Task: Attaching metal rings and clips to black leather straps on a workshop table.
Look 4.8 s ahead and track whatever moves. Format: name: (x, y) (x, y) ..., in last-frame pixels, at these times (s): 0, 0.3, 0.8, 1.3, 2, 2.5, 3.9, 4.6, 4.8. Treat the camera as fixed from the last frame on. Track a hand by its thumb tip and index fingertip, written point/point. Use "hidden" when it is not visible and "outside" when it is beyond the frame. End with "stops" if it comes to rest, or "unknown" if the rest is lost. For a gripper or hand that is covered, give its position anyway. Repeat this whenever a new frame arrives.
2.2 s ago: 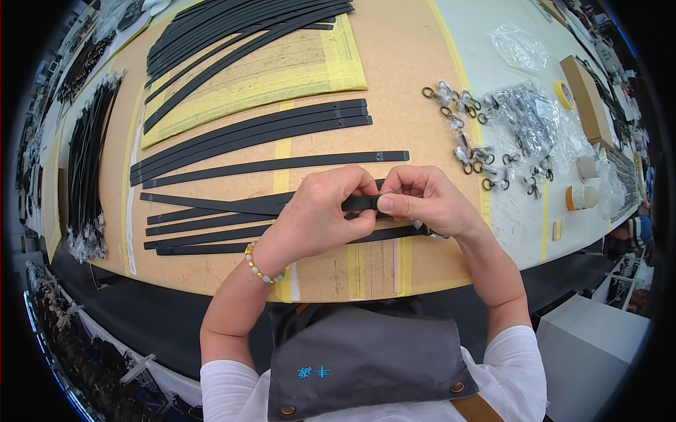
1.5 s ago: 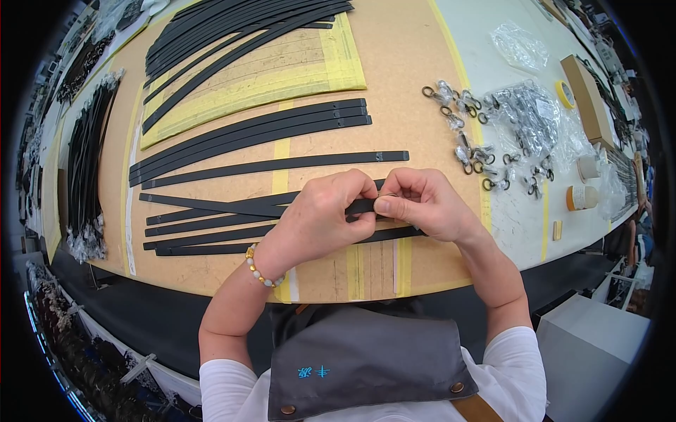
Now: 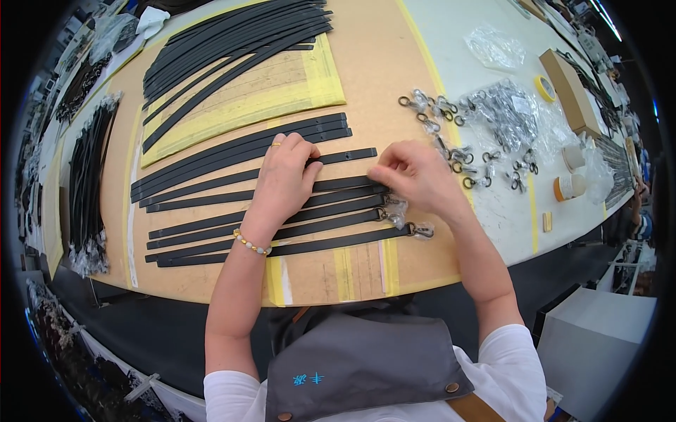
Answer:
black leather strap with clip: (256, 194) (254, 210) stops
black leather strap: (251, 175) (250, 178) (250, 188) (254, 191) (250, 198) (248, 203) (252, 207) (248, 202) (249, 192)
metal ring clip in plastic wrap: hidden (444, 139) (405, 148) (384, 164) (365, 191) (380, 196) (381, 195) (360, 191) (369, 190)
left hand: (315, 164)/(315, 155) (331, 166)/(327, 154) (341, 170)/(337, 156) (347, 186)/(346, 170) (352, 204)/(351, 190) (358, 208)/(360, 195) (357, 213)/(353, 199) (330, 198)/(342, 185) (333, 193)/(339, 183)
right hand: (377, 171)/(390, 168) (441, 142)/(453, 137) (407, 148)/(405, 136) (391, 156)/(379, 150) (382, 195)/(372, 181) (361, 207)/(360, 203) (361, 204)/(366, 208) (347, 201)/(353, 205) (347, 200)/(355, 202)

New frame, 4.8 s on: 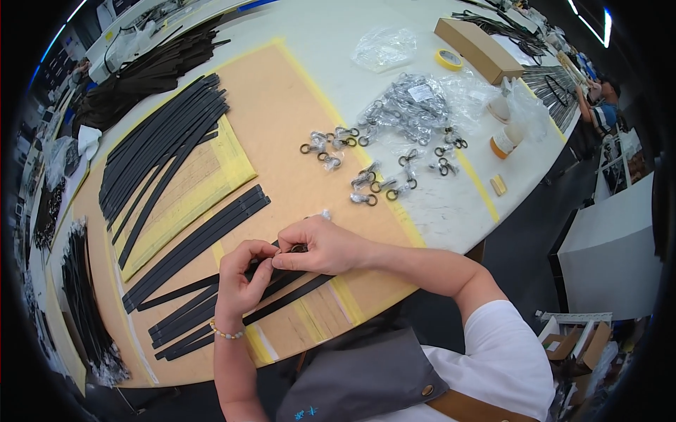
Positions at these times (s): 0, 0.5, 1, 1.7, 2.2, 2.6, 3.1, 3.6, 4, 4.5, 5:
black leather strap: (194, 249) (194, 249) (194, 249) (194, 249) (194, 249) (194, 249) (194, 249) (194, 249) (186, 268) (189, 271) (182, 281)
metal ring clip in plastic wrap: (292, 248) (282, 225) stops
metal ring clip in plastic wrap: hidden hidden hidden hidden hidden hidden hidden hidden (356, 135) (329, 169) (268, 199)
clear plastic bag with white label: (410, 105) (410, 107) (402, 99) (418, 9) (433, 46) (427, 38) stops
empty clear plastic bag: (467, 98) (467, 98) (467, 98) (467, 98) (467, 98) (452, 93) (480, 59) (458, 76) stops
heap of wrapped metal clips: (406, 111) (404, 115) (397, 122) (375, 138) stops
left hand: (269, 260)/(271, 250) (249, 231)/(248, 227) (253, 236)/(252, 233) (254, 238)/(253, 234) (247, 243)/(246, 239) (257, 234)/(256, 232) (257, 237)/(256, 233) (265, 239)/(264, 235) (245, 227)/(237, 221) (249, 221)/(240, 220) (241, 233)/(230, 217)
right hand: (278, 262)/(290, 260) (429, 64)/(436, 67) (412, 37)/(417, 44) outside (462, 66)/(465, 73) (467, 87)/(467, 85) (460, 70)/(469, 67) (351, 167)/(358, 127) (352, 134)/(351, 125) (330, 171)/(323, 158) (272, 188)/(269, 186)

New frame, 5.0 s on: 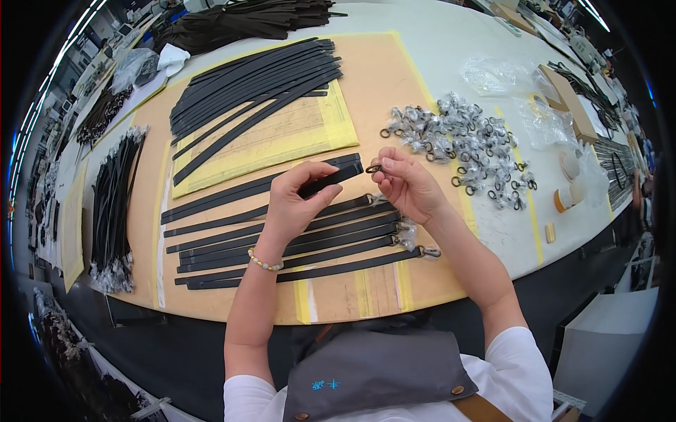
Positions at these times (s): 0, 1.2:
black leather strap: (257, 213) (269, 220)
metal ring clip in plastic wrap: (378, 168) (382, 189)
left hand: (337, 189)/(332, 170) (349, 214)/(346, 198)
right hand: (387, 159)/(382, 157) (383, 194)/(372, 179)

